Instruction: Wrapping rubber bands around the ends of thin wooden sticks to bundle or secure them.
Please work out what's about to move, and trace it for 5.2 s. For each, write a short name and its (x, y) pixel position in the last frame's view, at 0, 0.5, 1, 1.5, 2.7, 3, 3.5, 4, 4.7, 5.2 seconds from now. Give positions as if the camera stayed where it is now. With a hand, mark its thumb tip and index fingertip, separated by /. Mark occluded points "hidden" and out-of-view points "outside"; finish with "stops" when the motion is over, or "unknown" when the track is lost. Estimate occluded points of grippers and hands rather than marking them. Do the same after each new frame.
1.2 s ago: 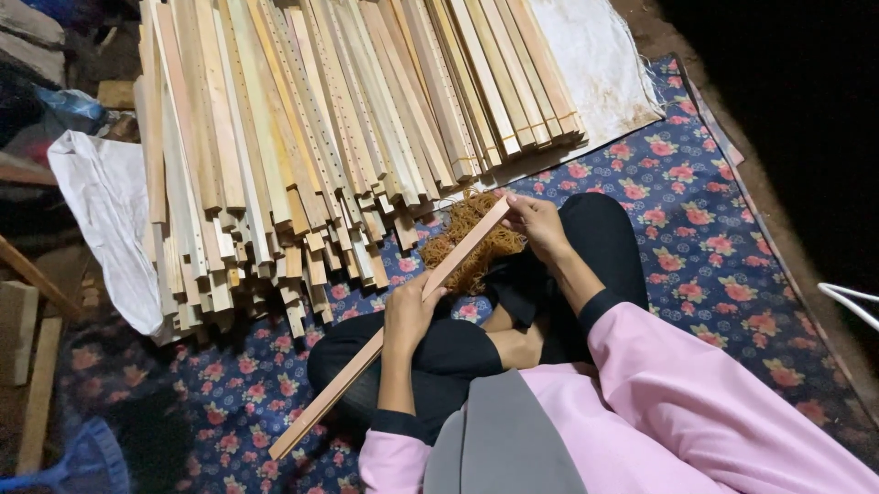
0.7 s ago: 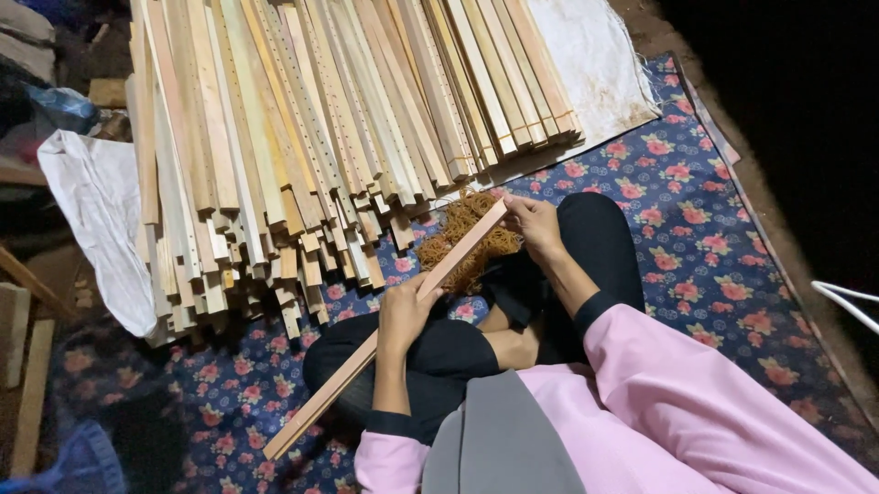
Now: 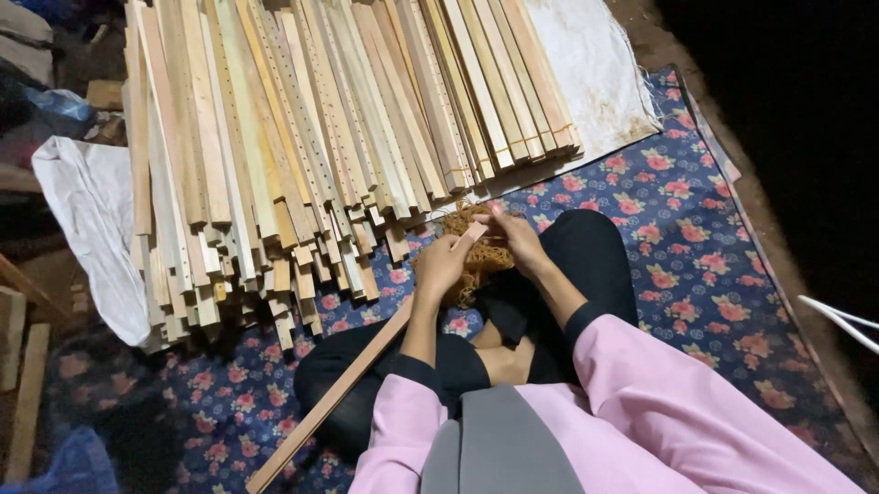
bundle of thin wooden sticks: (368, 357) (365, 357) (363, 365) (363, 371) (356, 373) (359, 371) (356, 394) (350, 405) (304, 231) (358, 149)
yellow-brown rubber band: hidden hidden hidden hidden (478, 311) (505, 269) (468, 261) hidden hidden hidden
left hand: (472, 240)/(469, 256) (472, 248)/(468, 269) (465, 252)/(467, 259) (465, 257)/(465, 259) (440, 247)/(429, 238) (438, 243)/(426, 234) (466, 267)/(452, 258) (487, 303)/(465, 284) (438, 258)/(410, 257) (418, 230)/(432, 219)
right hand: (494, 207)/(482, 219) (481, 239)/(483, 231) (480, 240)/(478, 235) (483, 241)/(484, 236) (480, 340)/(488, 341) (513, 269)/(499, 229) (468, 259)/(472, 241) (494, 316)/(482, 300) (461, 355)/(477, 348) (458, 343)/(466, 339)

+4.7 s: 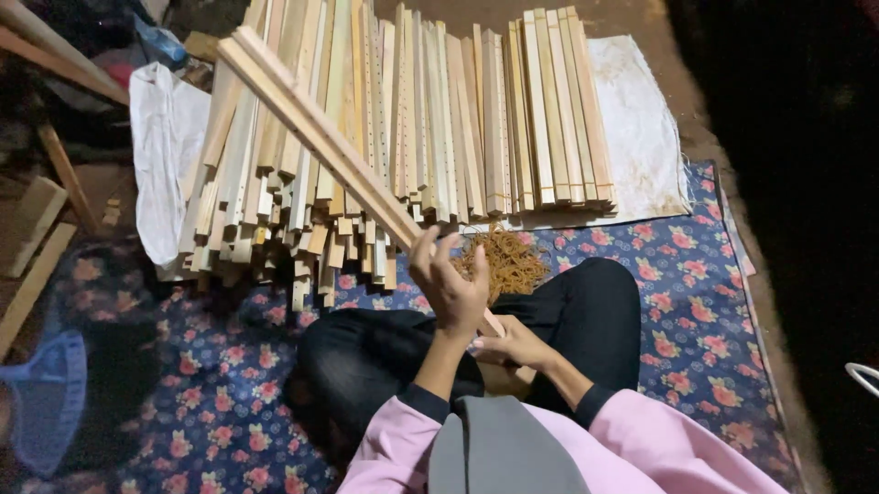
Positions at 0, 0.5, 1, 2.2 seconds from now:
bundle of thin wooden sticks: (368, 189) (437, 133) (460, 133) (444, 300)
left hand: (481, 245)/(461, 233) (473, 214)/(483, 211) (480, 225)/(499, 236) (440, 321)/(424, 313)
right hand: (469, 348)/(485, 346) (468, 337)/(475, 336) (467, 342)/(470, 342) (625, 213)/(595, 201)

